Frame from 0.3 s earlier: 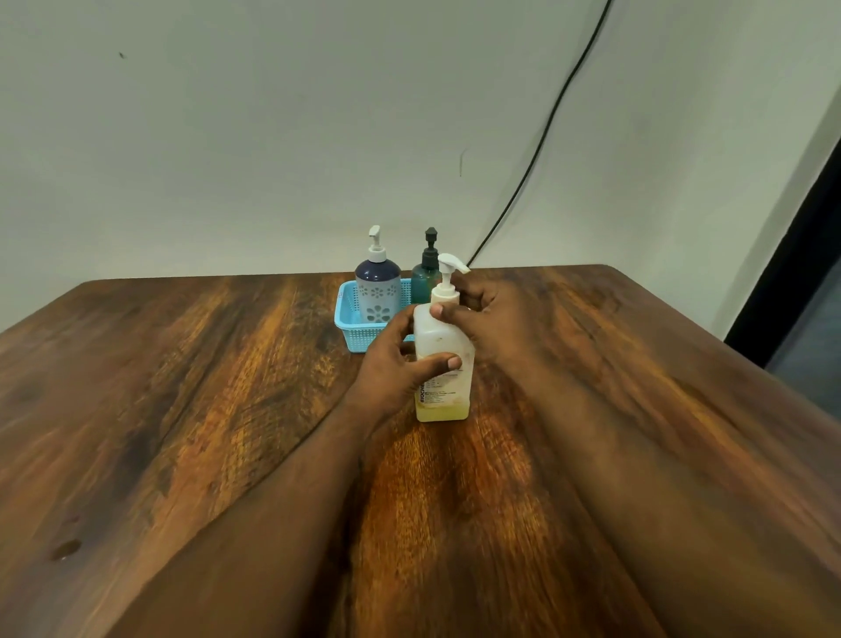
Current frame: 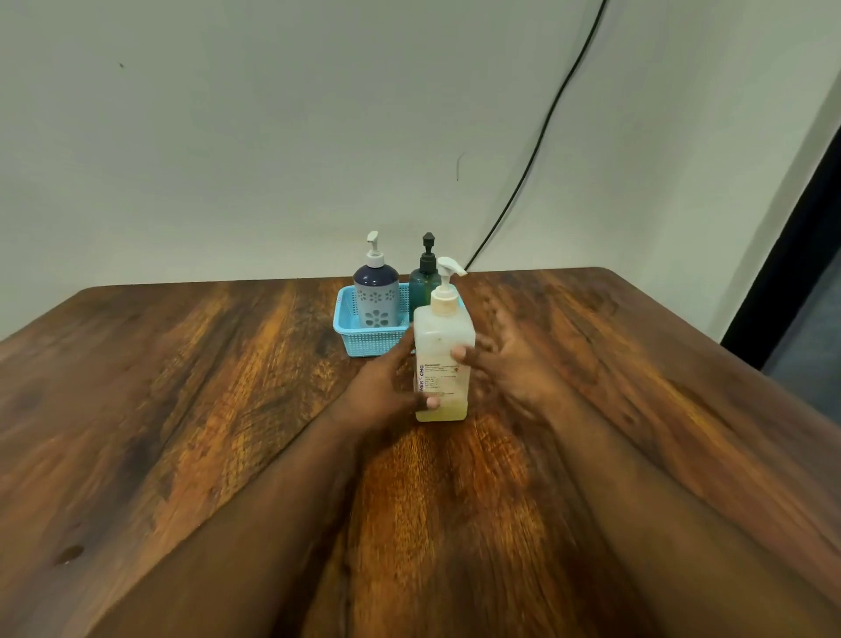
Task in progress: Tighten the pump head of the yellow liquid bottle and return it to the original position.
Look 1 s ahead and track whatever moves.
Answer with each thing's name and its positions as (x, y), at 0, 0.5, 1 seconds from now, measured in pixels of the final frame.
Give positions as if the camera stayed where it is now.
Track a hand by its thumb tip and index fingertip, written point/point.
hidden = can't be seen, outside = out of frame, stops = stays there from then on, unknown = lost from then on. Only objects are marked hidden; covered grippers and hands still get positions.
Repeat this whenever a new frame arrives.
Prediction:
translucent white pump bottle with yellow liquid: (443, 354) (551, 300) (625, 251)
left hand: (438, 403)/(426, 333) (497, 423)/(495, 367) (563, 354)/(571, 304)
right hand: (445, 354)/(471, 295) (535, 336)/(568, 308) (604, 276)/(644, 254)

